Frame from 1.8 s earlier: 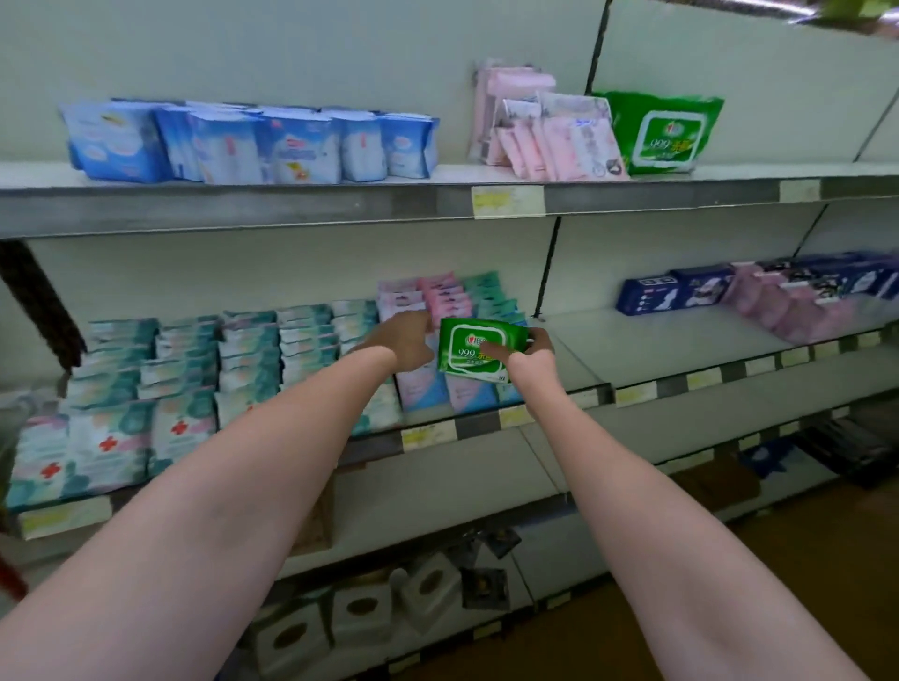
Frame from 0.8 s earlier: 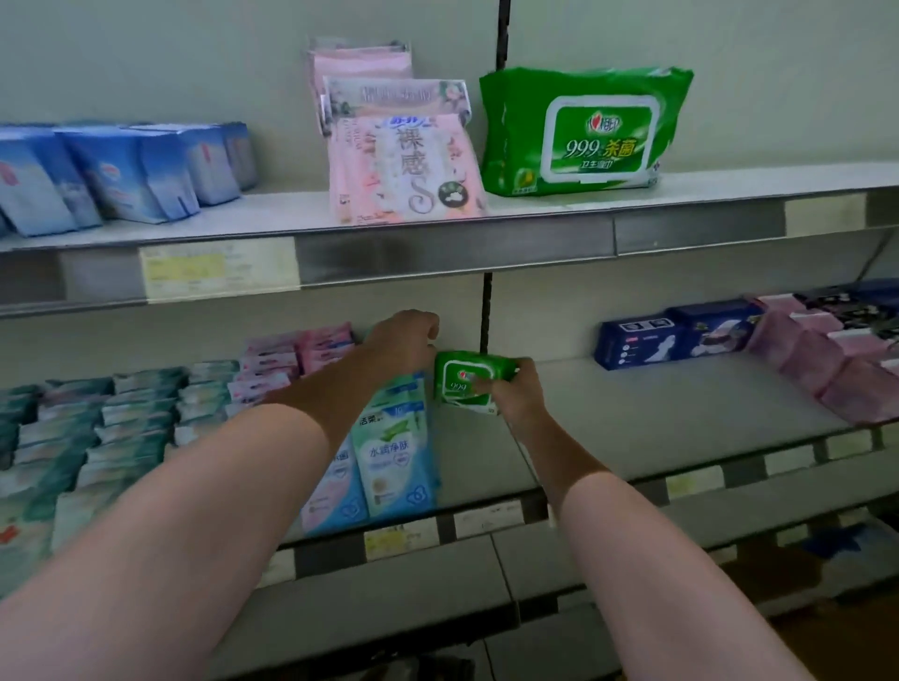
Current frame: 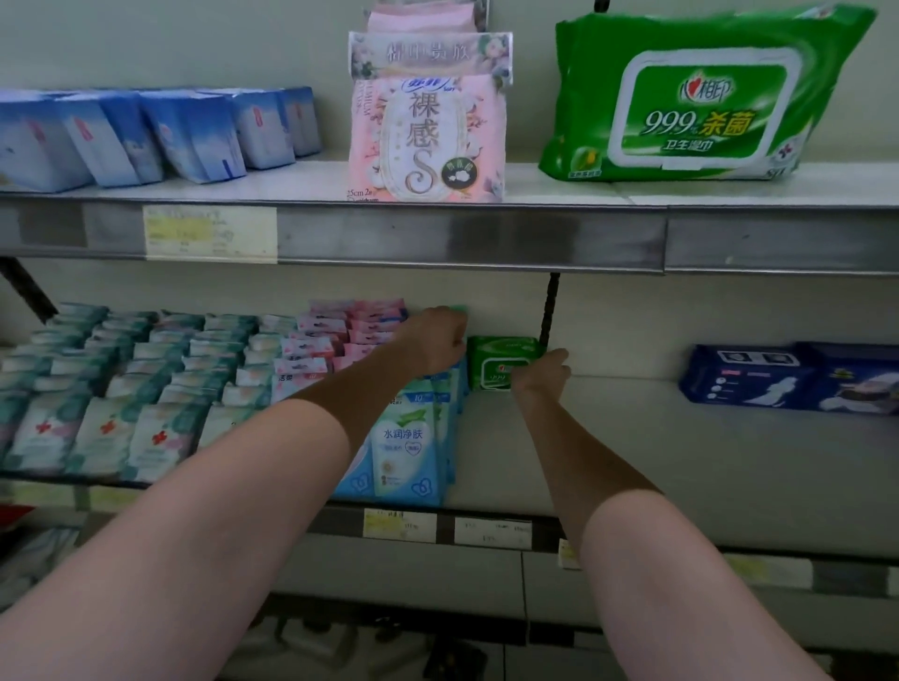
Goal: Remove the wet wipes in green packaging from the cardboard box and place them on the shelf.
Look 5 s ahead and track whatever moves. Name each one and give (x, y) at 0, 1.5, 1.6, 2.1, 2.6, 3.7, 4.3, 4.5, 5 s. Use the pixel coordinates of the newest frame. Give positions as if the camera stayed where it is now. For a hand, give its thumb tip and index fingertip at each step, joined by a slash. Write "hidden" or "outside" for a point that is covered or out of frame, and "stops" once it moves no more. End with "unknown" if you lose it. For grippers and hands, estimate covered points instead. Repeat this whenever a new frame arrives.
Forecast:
left hand: (454, 342)/(450, 344) outside outside outside outside outside outside outside outside
right hand: (518, 375)/(547, 362) outside outside outside outside outside outside outside outside

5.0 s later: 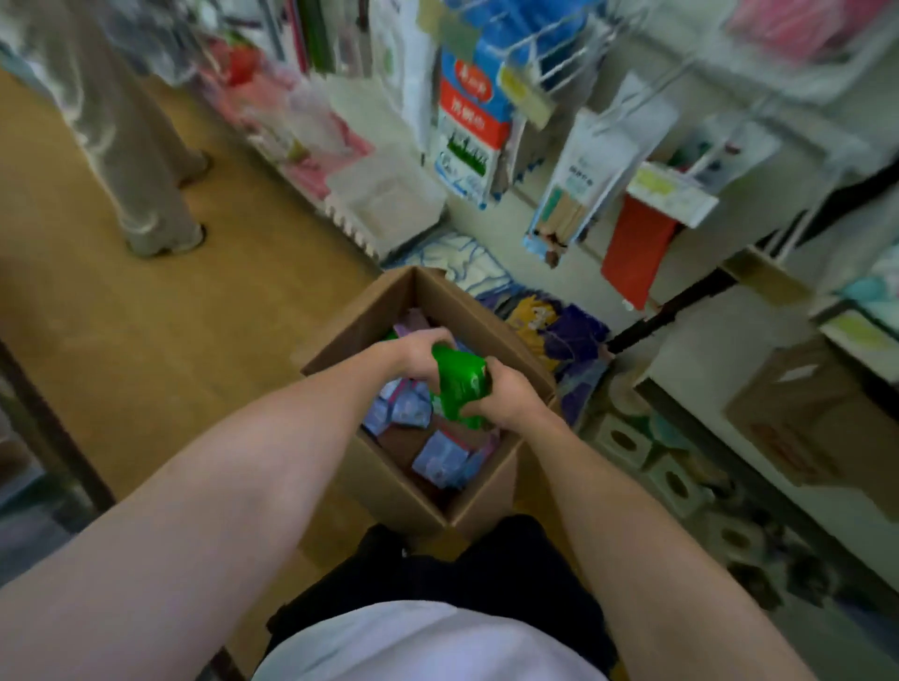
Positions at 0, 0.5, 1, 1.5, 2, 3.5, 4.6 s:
green wet wipes pack: (461, 383) (684, 448) outside outside outside outside outside
left hand: (433, 396)/(449, 359) (606, 383)/(611, 353) outside outside outside outside outside
right hand: (462, 417)/(481, 371) (663, 437)/(704, 434) outside outside outside outside outside

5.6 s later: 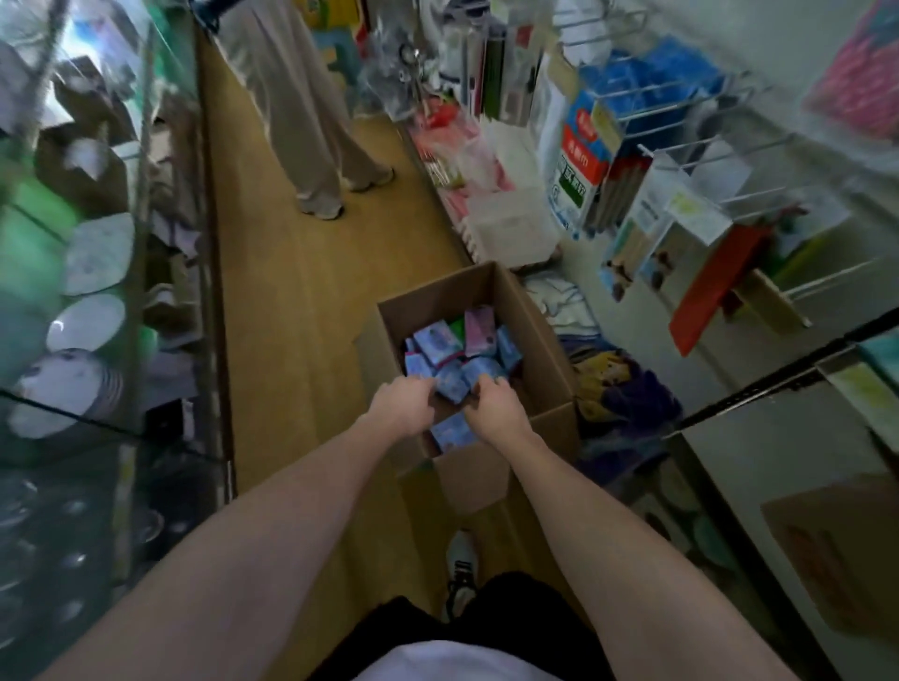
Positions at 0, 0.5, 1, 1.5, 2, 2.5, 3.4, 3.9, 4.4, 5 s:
green wet wipes pack: (457, 330) (457, 330) (457, 330) (457, 330) (463, 338) (465, 339) (486, 300) (483, 301) (518, 345) (638, 440)
left hand: (428, 407)/(428, 399) (446, 352)/(447, 348) (454, 320)/(454, 319) (454, 329)/(471, 319) (447, 339)/(469, 321) (449, 351)/(467, 321) (494, 306)/(482, 298) (497, 298)/(499, 288) (498, 305)/(515, 295) (609, 376)/(634, 374)
right hand: (466, 405)/(478, 391) (473, 364)/(483, 358) (464, 341)/(476, 343) (463, 349)/(467, 358) (465, 359)/(476, 364) (464, 359)/(477, 366) (487, 332)/(515, 314) (481, 325)/(514, 303) (512, 342)/(552, 338) (644, 440)/(692, 452)

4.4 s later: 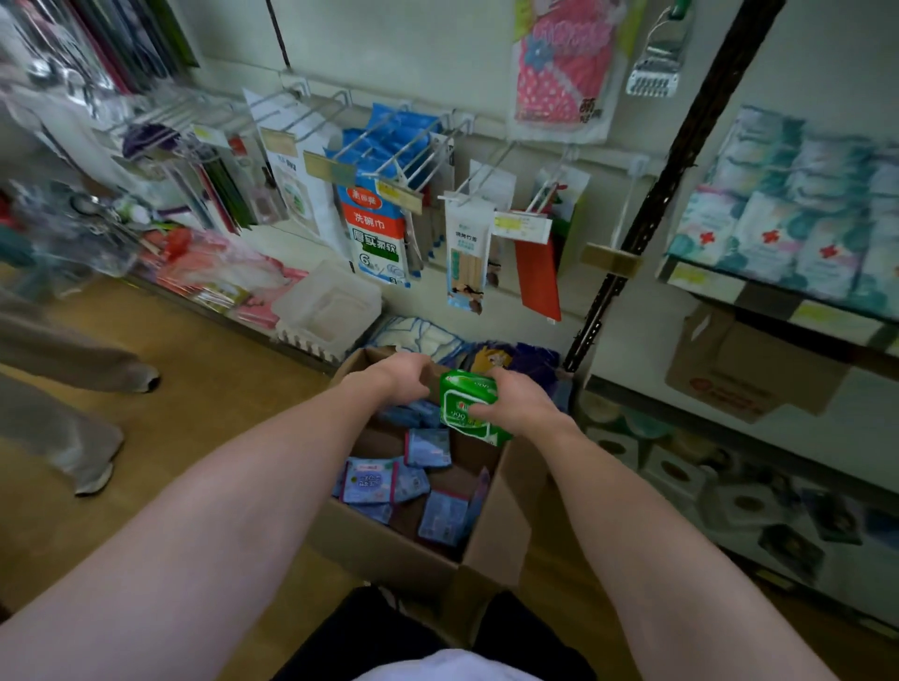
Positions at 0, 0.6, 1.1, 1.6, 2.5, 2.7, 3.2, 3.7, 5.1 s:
green wet wipes pack: (475, 407) (644, 417) outside outside outside outside outside outside outside
left hand: (426, 387)/(428, 367) (568, 380)/(577, 365) (858, 451)/(864, 435) outside outside outside outside outside outside
right hand: (465, 408)/(485, 380) (639, 410)/(661, 391) outside outside outside outside outside outside outside

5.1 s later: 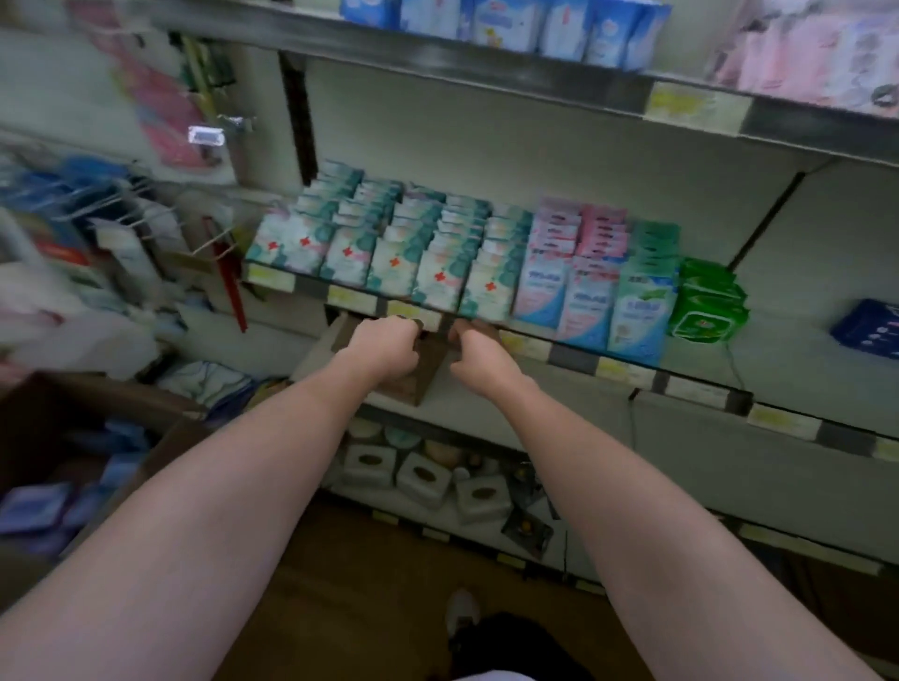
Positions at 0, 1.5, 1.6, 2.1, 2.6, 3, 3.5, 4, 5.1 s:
blue pack with pink edges: (31, 507) (31, 507) (31, 507) (31, 507) (20, 509) (27, 519) (19, 487) (35, 402) (427, 315)
blue pack with pink edges: hidden (129, 473) (129, 473) (129, 473) (119, 478) (131, 499) (105, 476) (97, 389) (515, 372)
left hand: (413, 350)/(409, 345) (28, 478)/(26, 477) (16, 484)/(15, 481) (26, 497)/(28, 483) (44, 497)/(58, 474) (48, 497)/(55, 488) (14, 474)/(32, 470) (30, 408)/(47, 389) (434, 333)/(438, 306)
right hand: (456, 363)/(452, 341) (94, 451)/(94, 441) (82, 454)/(85, 444) (86, 468)/(93, 459) (112, 476)/(123, 455) (120, 492)/(132, 469) (102, 460)/(106, 449) (80, 385)/(95, 370) (486, 361)/(514, 351)

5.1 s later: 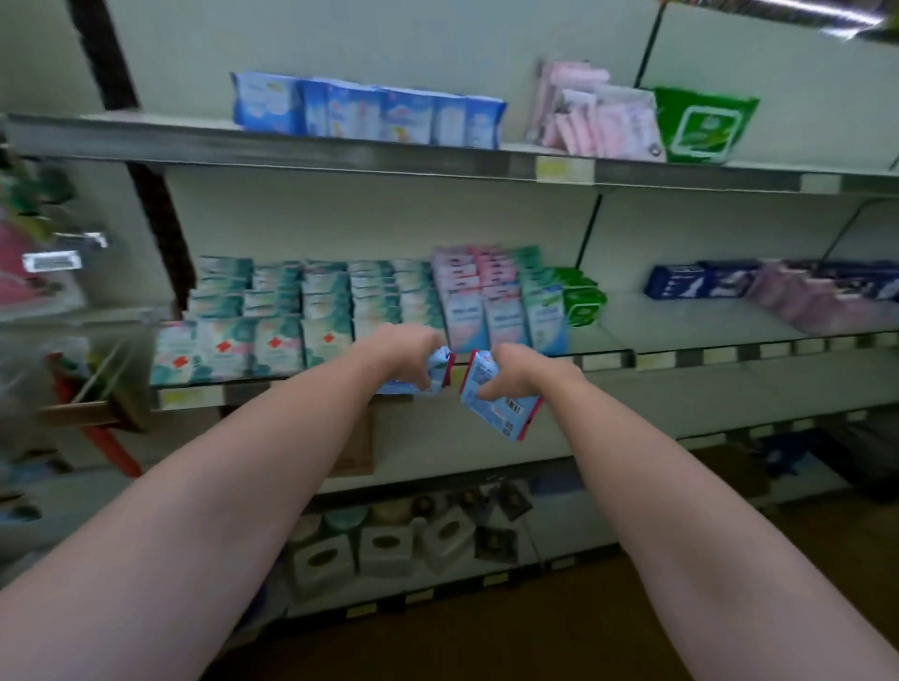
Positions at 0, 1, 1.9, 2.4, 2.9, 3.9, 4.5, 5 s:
blue pack with pink edges: (421, 372) (615, 273) (607, 266) (605, 267) (621, 266) (631, 281) stops
blue pack with pink edges: (500, 395) (655, 314) (610, 293) (603, 277) (613, 277) (624, 268) stops
left hand: (425, 387)/(424, 362) (620, 284)/(615, 268) (608, 272)/(593, 255) (606, 270)/(591, 254) (619, 267)/(610, 251) (624, 288)/(620, 266) (613, 279)/(610, 268) (608, 281)/(607, 264)
right hand: (481, 394)/(497, 377) (651, 307)/(661, 284) (622, 287)/(627, 288) (613, 270)/(613, 269) (626, 277)/(623, 274) (628, 276)/(618, 268) (636, 278)/(623, 271) (634, 277)/(631, 271)

